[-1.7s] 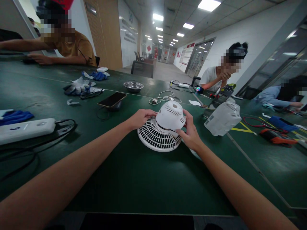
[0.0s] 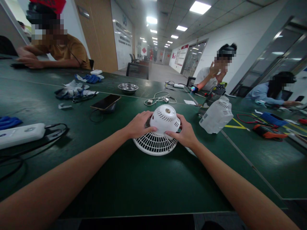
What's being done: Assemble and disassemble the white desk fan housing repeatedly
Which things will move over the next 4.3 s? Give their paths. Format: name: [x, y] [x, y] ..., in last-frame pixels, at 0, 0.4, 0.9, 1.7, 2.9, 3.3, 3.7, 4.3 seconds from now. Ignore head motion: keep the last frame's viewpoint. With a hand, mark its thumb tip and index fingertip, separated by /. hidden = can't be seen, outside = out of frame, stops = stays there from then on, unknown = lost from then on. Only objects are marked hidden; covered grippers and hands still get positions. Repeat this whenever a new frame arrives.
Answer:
left hand: [157, 128]/[156, 116] [157, 126]/[156, 116] [158, 126]/[157, 116] [158, 128]/[157, 117] [158, 134]/[157, 120] stops

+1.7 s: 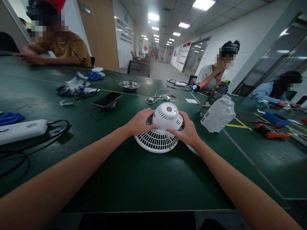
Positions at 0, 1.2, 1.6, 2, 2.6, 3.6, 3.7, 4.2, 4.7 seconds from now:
white vented motor cover: [167, 118] [166, 120] [164, 121] [164, 120] [165, 121] [165, 123] [165, 124] [167, 122] [170, 123]
left hand: [159, 126]/[158, 115] [159, 132]/[158, 118] [158, 133]/[161, 117] [158, 133]/[161, 116] [159, 133]/[161, 115] [162, 138]/[164, 106] [162, 138]/[164, 107] [153, 119]/[154, 105] [148, 113]/[148, 116]
right hand: [168, 130]/[175, 113] [168, 132]/[172, 115] [166, 132]/[170, 116] [166, 133]/[170, 114] [166, 135]/[170, 115] [171, 139]/[170, 113] [171, 139]/[170, 113] [174, 137]/[175, 111] [175, 129]/[176, 113]

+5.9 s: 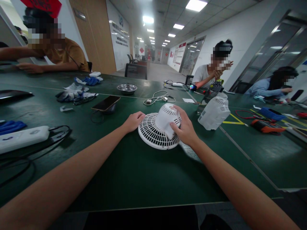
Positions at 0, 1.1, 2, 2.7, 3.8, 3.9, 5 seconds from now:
white round fan grille with motor: [158, 132] [164, 116] [162, 120] [155, 117] stops
white vented motor cover: [168, 120] [174, 122] [190, 112] [191, 118] hidden hidden hidden
stack of white motor covers: [214, 112] [214, 112] [214, 112] [214, 110] [210, 104] [217, 107] [211, 112]
left hand: [145, 114]/[146, 117] [147, 112]/[149, 111] [151, 117]/[149, 117] [146, 116]/[145, 115] stops
right hand: [171, 123]/[173, 107] [176, 117]/[168, 120] [186, 118]/[193, 108] [208, 115]/[224, 109] [203, 111]/[217, 108] [211, 112]/[224, 110] [206, 109]/[226, 100]

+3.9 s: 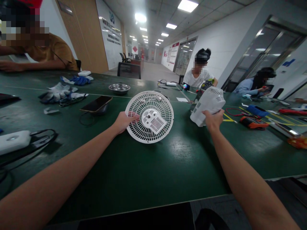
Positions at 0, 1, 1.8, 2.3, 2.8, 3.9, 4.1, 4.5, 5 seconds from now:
white round fan grille with motor: [150, 117] [150, 117] [150, 117] [150, 117] [151, 128] [150, 130] stops
white vented motor cover: hidden [205, 96] [176, 114] [173, 114] stops
stack of white motor covers: [208, 106] [201, 111] [201, 111] [201, 111] [201, 111] [200, 109] stops
left hand: [139, 116]/[138, 115] [140, 117]/[139, 115] [140, 116]/[139, 116] [140, 114]/[138, 115] [129, 104]/[135, 119] [139, 114]/[136, 121] stops
right hand: [203, 111]/[215, 109] [199, 108]/[216, 98] [174, 117]/[177, 111] [164, 118]/[156, 125] [165, 127]/[171, 119] unknown

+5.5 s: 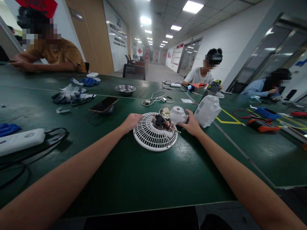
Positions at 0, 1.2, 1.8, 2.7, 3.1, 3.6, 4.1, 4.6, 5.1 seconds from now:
white round fan grille with motor: [155, 131] [155, 133] [156, 134] [154, 138] stops
white vented motor cover: [178, 115] [163, 116] [163, 118] [162, 121] [162, 121] [162, 121] [163, 124] stops
left hand: [144, 115]/[144, 120] [146, 117]/[152, 117] [150, 122]/[155, 115] [156, 131]/[157, 119] [156, 131]/[157, 119] [156, 132]/[158, 117] [153, 127]/[156, 115] [159, 140]/[158, 105] [159, 138]/[160, 108]
right hand: [178, 123]/[185, 110] [167, 127]/[172, 109] [166, 129]/[170, 110] [163, 133]/[168, 111] [163, 132]/[167, 110] [163, 132]/[167, 110] [165, 136]/[171, 109] [167, 138]/[168, 112] [167, 137]/[167, 113]

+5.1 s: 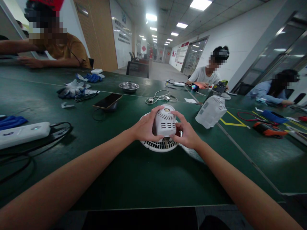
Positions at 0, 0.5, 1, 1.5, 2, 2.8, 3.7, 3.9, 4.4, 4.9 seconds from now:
white round fan grille with motor: [159, 136] [159, 136] [161, 137] [161, 127] [164, 115] [162, 119] [157, 117] stops
white vented motor cover: [166, 123] [168, 123] [168, 124] [170, 114] [174, 123] [175, 124] [189, 119] [189, 119] [189, 119] hidden
stack of white motor covers: [211, 112] [211, 112] [211, 112] [211, 112] [211, 112] [211, 112] [211, 110] [210, 110] [200, 103] [217, 106]
left hand: [163, 137]/[164, 106] [165, 139]/[165, 108] [164, 131]/[166, 108] [148, 112]/[148, 111] [147, 108]/[148, 109] [152, 113]/[149, 114] [147, 112]/[145, 112] stops
right hand: [170, 137]/[171, 113] [167, 135]/[172, 112] [171, 129]/[170, 110] [172, 128]/[179, 108] [180, 117]/[172, 119] [178, 120]/[180, 112] [204, 118]/[217, 114] [203, 118]/[216, 115] [193, 113]/[206, 109] [208, 113]/[223, 110]

